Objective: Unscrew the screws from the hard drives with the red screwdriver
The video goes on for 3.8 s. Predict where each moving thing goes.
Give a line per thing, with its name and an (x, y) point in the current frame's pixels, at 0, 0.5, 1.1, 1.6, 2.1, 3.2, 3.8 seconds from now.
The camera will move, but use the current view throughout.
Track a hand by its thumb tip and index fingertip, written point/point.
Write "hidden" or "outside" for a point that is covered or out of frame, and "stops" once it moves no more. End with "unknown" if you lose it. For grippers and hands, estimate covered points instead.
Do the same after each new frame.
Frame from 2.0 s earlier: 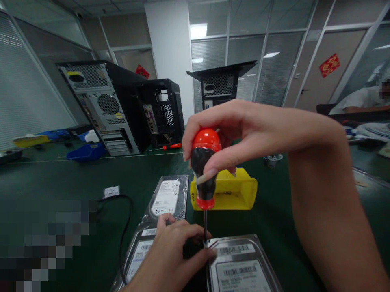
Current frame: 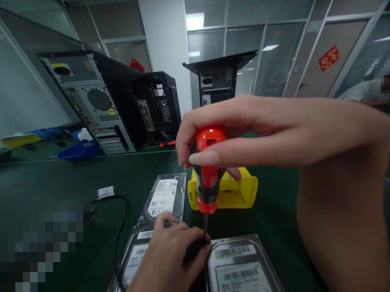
left hand: (205, 246)/(211, 249) (205, 247)/(211, 248) (204, 246)/(211, 247) (203, 245)/(212, 231) (214, 272)/(213, 236) (207, 249)/(212, 233) (201, 244)/(211, 236)

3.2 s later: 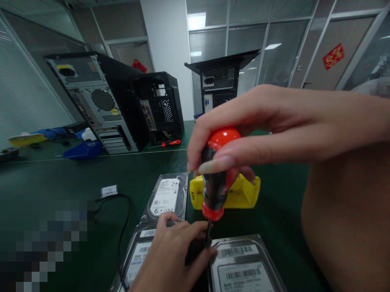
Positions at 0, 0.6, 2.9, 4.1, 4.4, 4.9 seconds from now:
red and black screwdriver: hidden hidden hidden (219, 188) (215, 186) (299, 107)

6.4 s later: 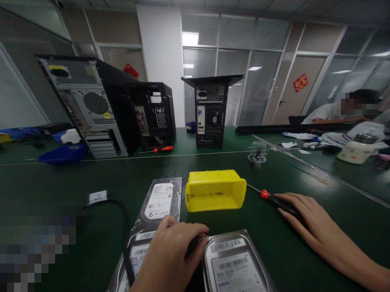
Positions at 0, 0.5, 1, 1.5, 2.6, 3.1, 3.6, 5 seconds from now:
left hand: (201, 238)/(211, 234) (202, 237)/(211, 233) (203, 238)/(213, 232) (203, 237)/(213, 233) (201, 236)/(213, 233) (206, 240)/(219, 231) (211, 250)/(203, 272) (210, 253)/(198, 277)
right hand: (286, 216)/(277, 197) (220, 205)/(212, 194) (217, 200)/(216, 191) (218, 200)/(218, 191) (222, 202)/(221, 193) (296, 276)/(276, 262) outside outside

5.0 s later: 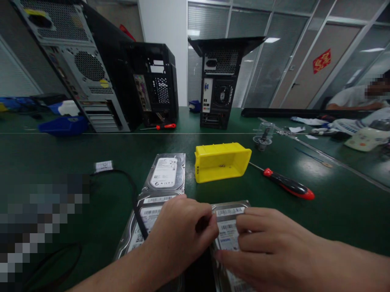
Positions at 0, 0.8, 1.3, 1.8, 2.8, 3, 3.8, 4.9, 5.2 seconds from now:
red and black screwdriver: (282, 181) (281, 179) hidden hidden (291, 157) (288, 160) (286, 158) (290, 157) (289, 156)
hard drive with white label: (235, 242) (235, 242) (254, 244) (260, 239) stops
left hand: (214, 216)/(202, 234) (214, 287)/(205, 281) (213, 253)/(216, 256) (230, 280)/(222, 265) (223, 238)/(236, 232) (223, 238)/(235, 233) (228, 235)/(232, 233) stops
right hand: (244, 272)/(222, 265) (291, 189)/(285, 177) unknown

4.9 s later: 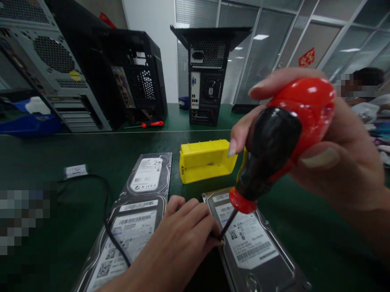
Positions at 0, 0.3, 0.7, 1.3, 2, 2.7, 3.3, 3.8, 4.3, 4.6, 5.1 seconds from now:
left hand: (214, 238)/(218, 239) (213, 239)/(217, 240) (212, 239)/(219, 239) (216, 238)/(219, 236) (211, 238)/(216, 239) (208, 244)/(224, 237) (219, 243)/(220, 238) (221, 237)/(220, 237) (216, 244)/(219, 239) (214, 241)/(220, 239) (216, 236)/(220, 237)

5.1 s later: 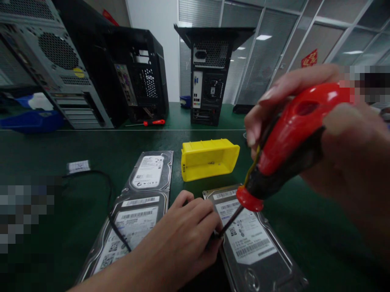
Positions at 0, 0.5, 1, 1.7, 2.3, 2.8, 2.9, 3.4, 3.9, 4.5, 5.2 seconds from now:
red and black screwdriver: hidden (271, 156) (259, 155) (259, 155) (259, 155) (265, 153) (261, 153) (262, 155) hidden hidden hidden
left hand: (216, 232)/(220, 233) (212, 250)/(216, 241) (217, 243)/(216, 235) (218, 250)/(217, 241) (214, 251)/(219, 234) (217, 255)/(220, 239) (217, 256)/(219, 240) (217, 256)/(220, 243) (216, 252)/(219, 242) (218, 252)/(222, 239) (217, 256)/(224, 239)

